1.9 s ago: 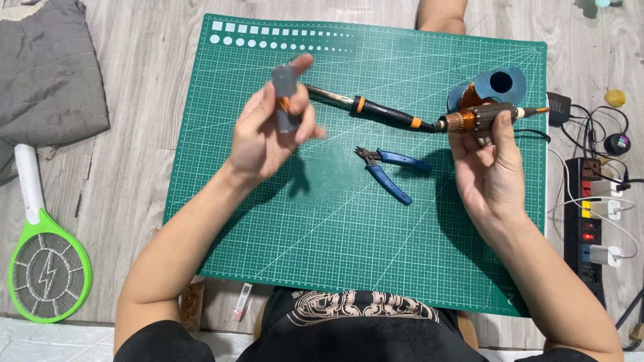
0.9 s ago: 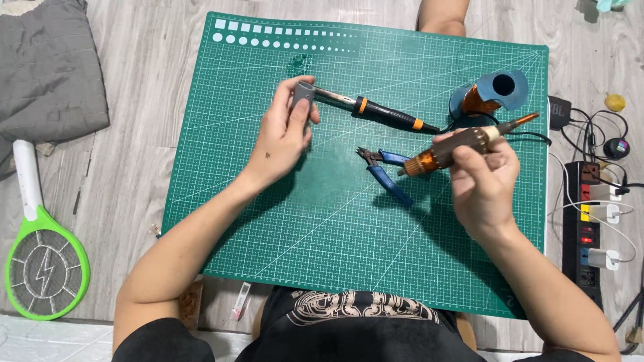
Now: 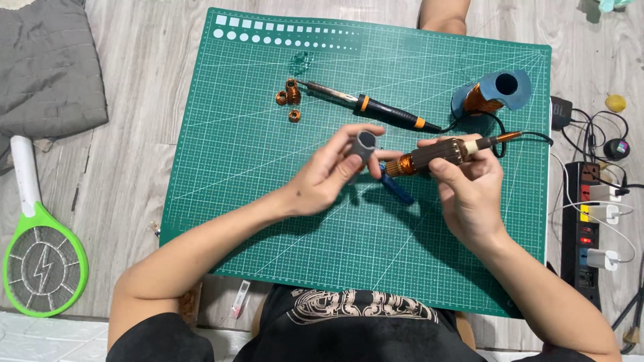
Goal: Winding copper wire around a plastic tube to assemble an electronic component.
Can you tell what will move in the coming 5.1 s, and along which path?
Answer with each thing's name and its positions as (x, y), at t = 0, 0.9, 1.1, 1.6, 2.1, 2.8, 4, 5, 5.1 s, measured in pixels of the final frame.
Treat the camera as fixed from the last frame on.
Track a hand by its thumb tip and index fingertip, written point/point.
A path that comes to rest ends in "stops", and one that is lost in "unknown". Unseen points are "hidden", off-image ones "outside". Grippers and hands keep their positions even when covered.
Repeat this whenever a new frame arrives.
gray plastic tube with copper winding: (361, 150) (371, 172) (370, 173) (377, 186) (309, 111) (357, 218) (364, 173) (369, 214) (346, 176)
motor armature with copper windings: (443, 154) (445, 151) (446, 151) (447, 148) (467, 138) (451, 133) (433, 161) (425, 155) (424, 155)
left hand: (364, 157)/(383, 129) (372, 164)/(393, 152) (368, 160)/(390, 151) (376, 174)/(397, 164) (322, 114)/(318, 95) (362, 210)/(374, 214) (370, 164)/(391, 152) (378, 207)/(388, 203) (371, 182)/(368, 164)
right hand: (438, 160)/(447, 147) (443, 155)/(444, 144) (444, 156)/(443, 144) (441, 154)/(446, 140) (472, 138)/(461, 134) (442, 136)/(456, 126) (413, 173)/(445, 147) (417, 155)/(427, 153) (417, 158)/(424, 152)

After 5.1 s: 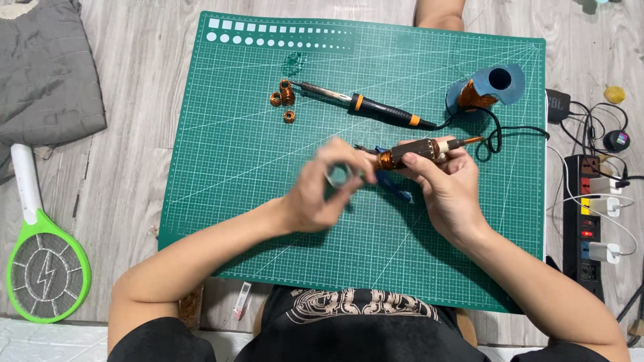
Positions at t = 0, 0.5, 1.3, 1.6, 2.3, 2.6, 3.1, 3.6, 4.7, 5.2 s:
gray plastic tube with copper winding: (339, 176) (328, 136) (254, 82) (171, 53) (352, 160) (356, 165) (275, 103) (285, 106) (329, 150) (345, 171)
motor armature with copper windings: (419, 153) (464, 132) (521, 119) (549, 118) (436, 153) (434, 154) (499, 131) (455, 126) (452, 151) (452, 151)
left hand: (365, 181)/(360, 164) (343, 150)/(352, 126) (254, 100)/(250, 71) (185, 85)/(162, 52) (369, 167)/(379, 146) (370, 172)/(382, 155) (290, 101)/(291, 89) (290, 112)/(294, 96) (348, 163)/(350, 149) (359, 171)/(364, 161)
right hand: (411, 156)/(418, 149) (457, 133)/(458, 123) (523, 118)/(531, 114) (572, 118)/(558, 117) (442, 150)/(435, 141) (438, 151)/(437, 141) (509, 121)/(509, 128) (436, 136)/(462, 127) (398, 176)/(415, 157) (359, 208)/(368, 175)

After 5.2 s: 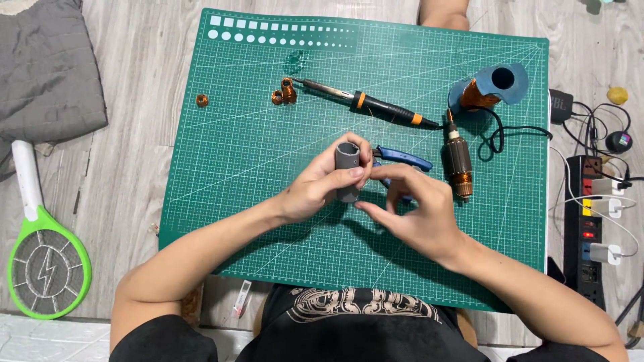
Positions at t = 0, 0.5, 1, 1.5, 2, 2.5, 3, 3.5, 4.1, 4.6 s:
gray plastic tube with copper winding: (347, 171) (350, 171) (352, 178) (377, 201) (357, 194) (363, 158) (375, 187) (362, 186) (371, 179) (373, 206)
left hand: (361, 171)/(366, 161) (363, 169)/(370, 160) (358, 183)/(374, 159) (377, 218)/(391, 194) (371, 208)/(371, 188) (365, 171)/(363, 150) (368, 193)/(376, 169) (367, 199)/(372, 180) (361, 185)/(370, 157) (364, 197)/(366, 174)
right hand: (361, 208)/(371, 175) (366, 201)/(362, 195) (382, 193)/(380, 193) (396, 174)/(396, 169) (377, 187)/(392, 185) (385, 198)/(369, 182) (397, 186)/(391, 178) (373, 193)/(377, 184) (398, 181)/(389, 160) (397, 196)/(366, 179)

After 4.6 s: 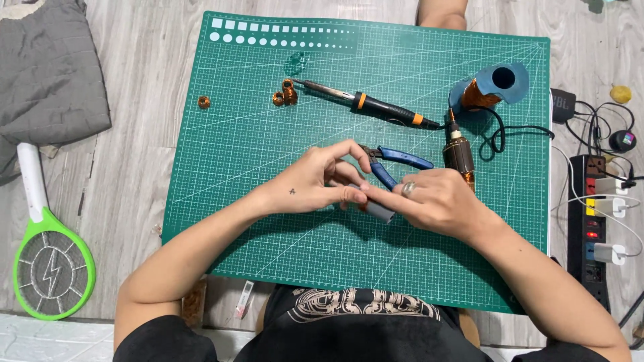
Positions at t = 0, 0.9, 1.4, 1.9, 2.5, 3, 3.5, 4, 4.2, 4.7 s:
gray plastic tube with copper winding: (373, 207) (380, 184) (378, 183) (380, 181) (375, 175) (375, 175) (375, 166) (379, 196) (371, 165) (369, 178)
left hand: (365, 198)/(366, 175) outside unknown
right hand: (398, 197)/(367, 180) (399, 193)/(382, 164) (396, 194)/(379, 164) (396, 193)/(380, 163) (388, 186)/(382, 164) (392, 178)/(388, 151) (389, 176)/(386, 159) (398, 176)/(402, 169) (381, 190)/(383, 181) (393, 176)/(400, 173)

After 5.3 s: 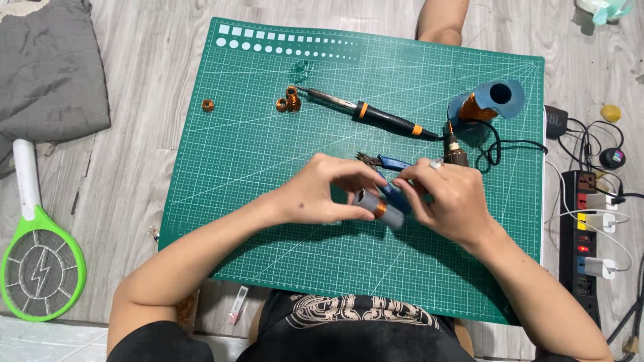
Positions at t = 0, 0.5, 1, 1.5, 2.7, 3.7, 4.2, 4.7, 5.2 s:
gray plastic tube with copper winding: (378, 208) (373, 172) (371, 161) (388, 205) (379, 201) (369, 165) (367, 155) (384, 204) (368, 163)
left hand: (371, 213)/(383, 184) (360, 178)/(370, 157) (368, 180)/(377, 161) (376, 205)/(390, 175) (376, 215)/(391, 181) (366, 183)/(376, 160) (351, 157)/(367, 140) (375, 199)/(387, 173) (366, 176)/(371, 160)
right hand: (397, 183)/(403, 178) (399, 189)/(394, 182) (391, 201)/(381, 187) (402, 182)/(399, 173) (403, 176)/(398, 169) (386, 196)/(376, 181) (395, 182)/(380, 173) (410, 171)/(397, 163) (392, 192)/(381, 172)

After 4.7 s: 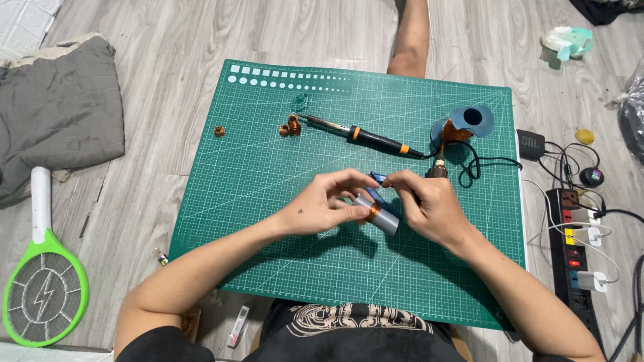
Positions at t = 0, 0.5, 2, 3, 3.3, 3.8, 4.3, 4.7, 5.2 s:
gray plastic tube with copper winding: (376, 214) (361, 178) (367, 187) (368, 183) (370, 197) (353, 177) (371, 225) (362, 201) (367, 183)
left hand: (368, 210)/(378, 188) (359, 190)/(363, 175) (368, 208)/(365, 198) (360, 182)/(374, 168) (359, 188)/(380, 192) (341, 166)/(360, 172) (369, 213)/(382, 201) (367, 207)/(371, 192) (360, 185)/(368, 174)
right hand: (398, 186)/(387, 179) (383, 205)/(372, 187) (384, 197)/(381, 172) (386, 191)/(391, 185) (386, 191)/(391, 183) (380, 206)/(374, 202) (384, 197)/(380, 191) stops

